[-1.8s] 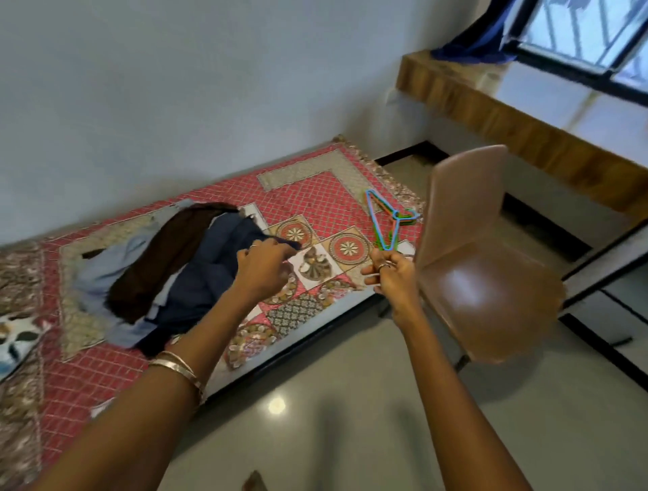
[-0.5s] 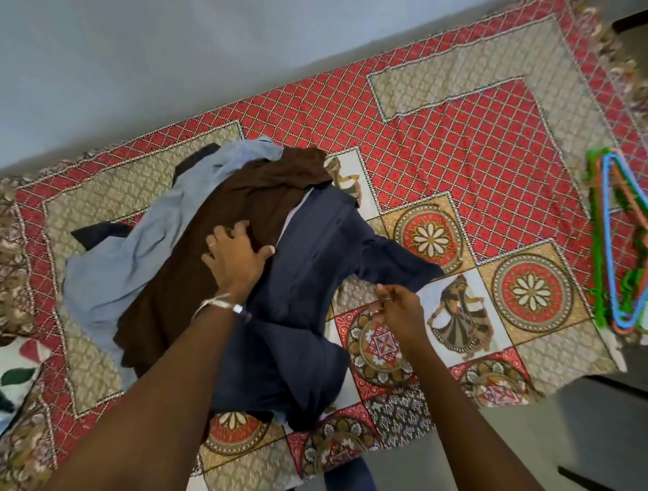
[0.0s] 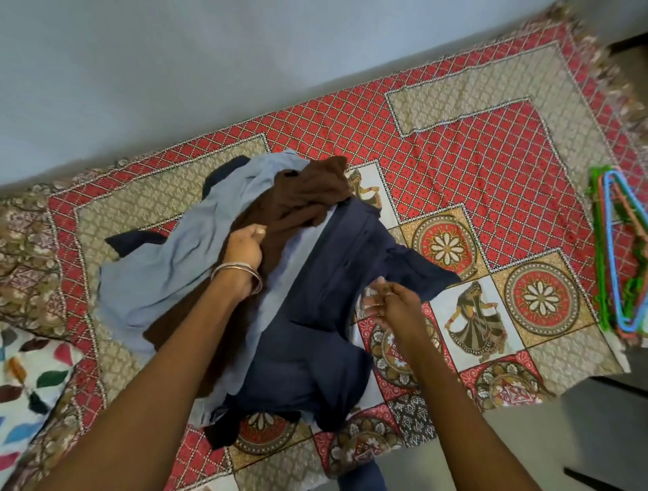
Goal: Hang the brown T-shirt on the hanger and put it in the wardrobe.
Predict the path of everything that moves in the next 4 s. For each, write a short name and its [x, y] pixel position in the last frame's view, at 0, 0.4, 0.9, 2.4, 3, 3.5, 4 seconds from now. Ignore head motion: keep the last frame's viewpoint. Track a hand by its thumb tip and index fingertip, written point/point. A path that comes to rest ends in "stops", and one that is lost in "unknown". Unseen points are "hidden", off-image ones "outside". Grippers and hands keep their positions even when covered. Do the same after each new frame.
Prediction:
brown polo T-shirt: [243, 258] [248, 323] hidden hidden hidden hidden hidden
left hand: [262, 229]/[274, 231] [264, 333]/[273, 335] [260, 373]/[276, 346] unknown
right hand: [378, 280]/[368, 291] [311, 238]/[323, 239] [277, 432]/[251, 393] unknown

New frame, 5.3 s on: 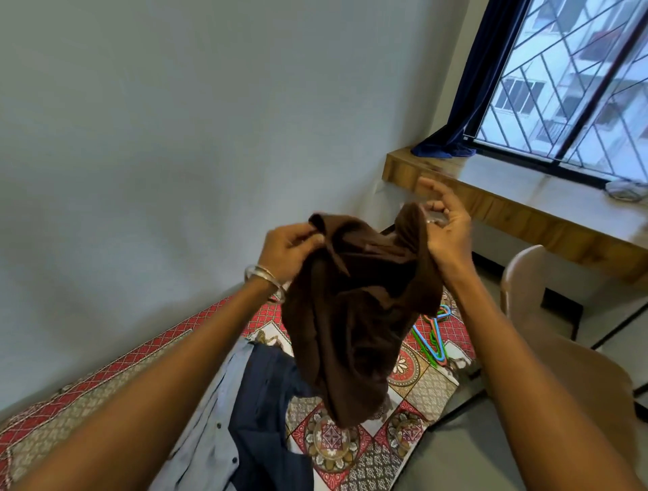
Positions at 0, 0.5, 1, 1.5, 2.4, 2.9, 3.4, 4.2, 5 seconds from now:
brown polo T-shirt: [356, 314] [329, 303] [318, 289] [355, 316] [364, 333] [354, 339] [367, 381] [342, 370] [343, 378]
left hand: [318, 239]/[323, 239] [353, 176]/[361, 193] [282, 154]/[294, 163] [291, 312]/[299, 302] [304, 286]/[312, 284] [300, 277]/[302, 273] [311, 310]/[314, 299] [329, 406]/[316, 388] [300, 455]/[295, 432]
right hand: [413, 212]/[418, 185] [381, 284]/[362, 302] [335, 319]/[342, 288] [421, 242]/[412, 229] [452, 254]/[435, 236] [447, 296]/[434, 280] [459, 326]/[438, 301] [395, 409]/[396, 397] [395, 416]/[398, 425]

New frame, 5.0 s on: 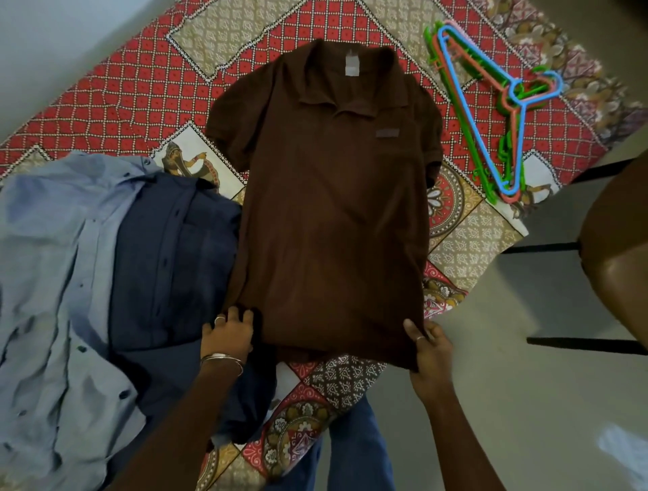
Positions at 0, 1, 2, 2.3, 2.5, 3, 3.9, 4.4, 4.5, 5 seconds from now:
brown polo T-shirt: [332, 208] [340, 211] [333, 260] [328, 254] [318, 258] [318, 258] [318, 258] [318, 258] [334, 254] [337, 247]
blue plastic hanger: [496, 106] [496, 106] [496, 106] [496, 106] [496, 106] [483, 124] [420, 126] [393, 75] [394, 57] [349, 121]
left hand: [250, 348]/[244, 314] [239, 286]/[249, 287] [182, 385]/[214, 337] [256, 348]/[237, 320] [290, 285]/[276, 266] [381, 157]/[388, 154] [406, 102]/[408, 101] [336, 115]/[316, 118] [341, 133]/[310, 122] [294, 105]/[288, 114]
right hand: [402, 318]/[406, 321] [433, 331]/[440, 320] [432, 409]/[430, 387] [404, 379]/[402, 355] [413, 317]/[409, 299] [509, 146]/[521, 146] [464, 146]/[468, 128] [440, 72]/[446, 65] [436, 65]/[438, 61] [397, 93]/[399, 89]

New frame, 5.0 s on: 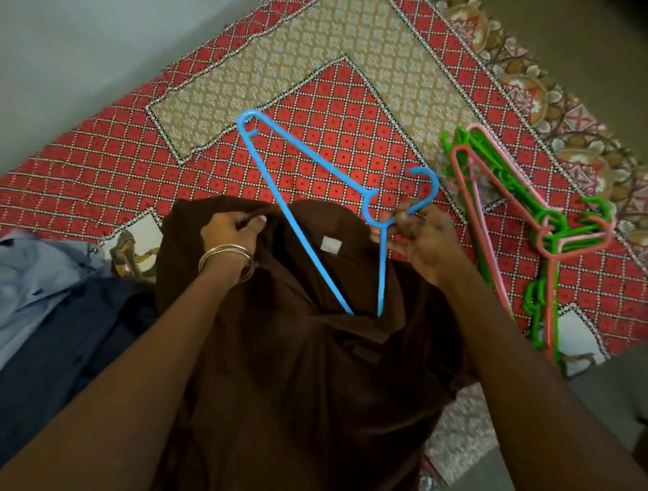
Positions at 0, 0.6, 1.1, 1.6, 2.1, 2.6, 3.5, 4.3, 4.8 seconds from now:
brown polo T-shirt: [309, 364] [302, 366] [310, 359] [314, 357] [309, 364] [310, 363] [311, 361] [318, 355] [318, 344]
blue plastic hanger: [339, 223] [340, 255] [345, 220] [351, 210] stops
left hand: [263, 212]/[258, 217] [235, 204]/[236, 221] [296, 190]/[288, 177] [276, 279]/[268, 261] [304, 272]/[316, 267] [325, 274]/[324, 275] [327, 271]/[325, 273] [313, 258]/[322, 241] [339, 231]/[341, 226]
right hand: [396, 214]/[397, 213] [395, 251]/[397, 252] [376, 195]/[370, 184] [393, 198]/[402, 175] [317, 282]/[343, 279] [333, 289]/[331, 296] [326, 287]/[331, 285] [362, 278]/[369, 251] [369, 265]/[361, 252]

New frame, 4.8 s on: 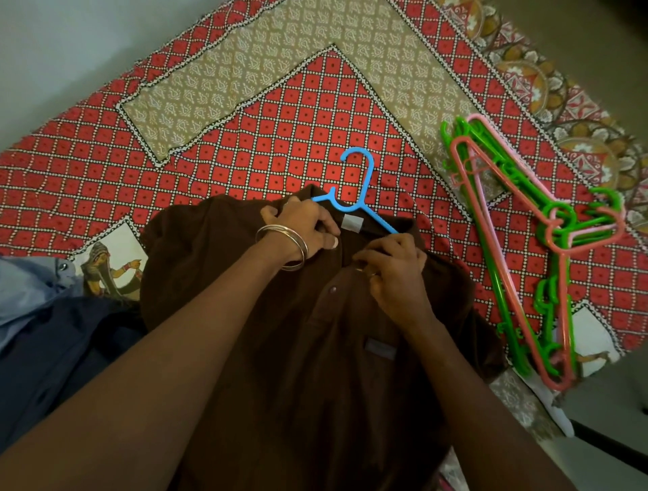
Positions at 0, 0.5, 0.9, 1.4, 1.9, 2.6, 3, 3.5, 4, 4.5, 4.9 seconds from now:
brown polo T-shirt: [319, 359] [320, 355] [322, 356] [320, 356] [317, 356] [314, 348] [310, 355] outside hidden hidden hidden
blue plastic hanger: [349, 209] [349, 209] [349, 209] [349, 209] [351, 217] [367, 195] [362, 189] [420, 371] hidden hidden hidden
left hand: [336, 236]/[337, 230] [345, 245]/[346, 233] [345, 245]/[345, 233] [346, 258]/[343, 227] [338, 251]/[335, 220] [220, 232]/[209, 203] [253, 212]/[244, 172] [244, 258]/[254, 219] unknown
right hand: [370, 270]/[360, 258] [350, 256]/[348, 241] [353, 254]/[346, 244] [352, 247]/[346, 246] [377, 214]/[369, 200] [381, 175]/[386, 183] [376, 170]/[377, 168] [427, 230]/[453, 218] unknown

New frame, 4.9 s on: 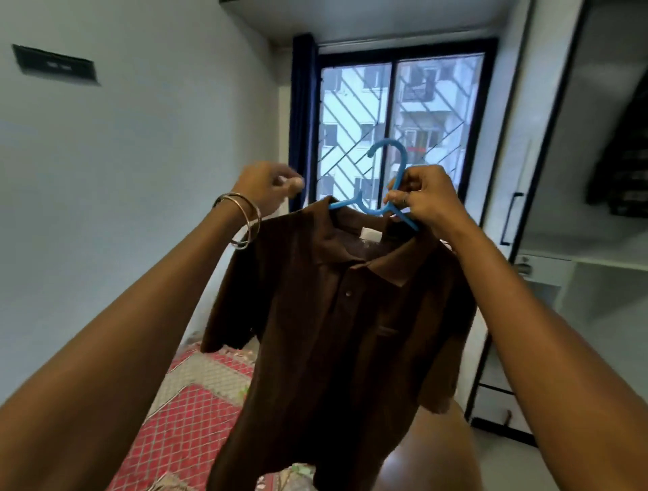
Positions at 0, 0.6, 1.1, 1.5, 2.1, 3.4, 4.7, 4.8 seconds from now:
brown polo T-shirt: [339, 344] [596, 333] outside outside outside outside [624, 108] [631, 109]
blue plastic hanger: [374, 210] outside outside outside outside outside outside outside
left hand: [299, 184]/[301, 184] [559, 185]/[546, 193] outside outside [646, 118]/[638, 117] [646, 67]/[643, 60] [615, 98]/[621, 92] [611, 106]/[623, 100]
right hand: [387, 199]/[390, 191] outside outside outside outside outside outside outside

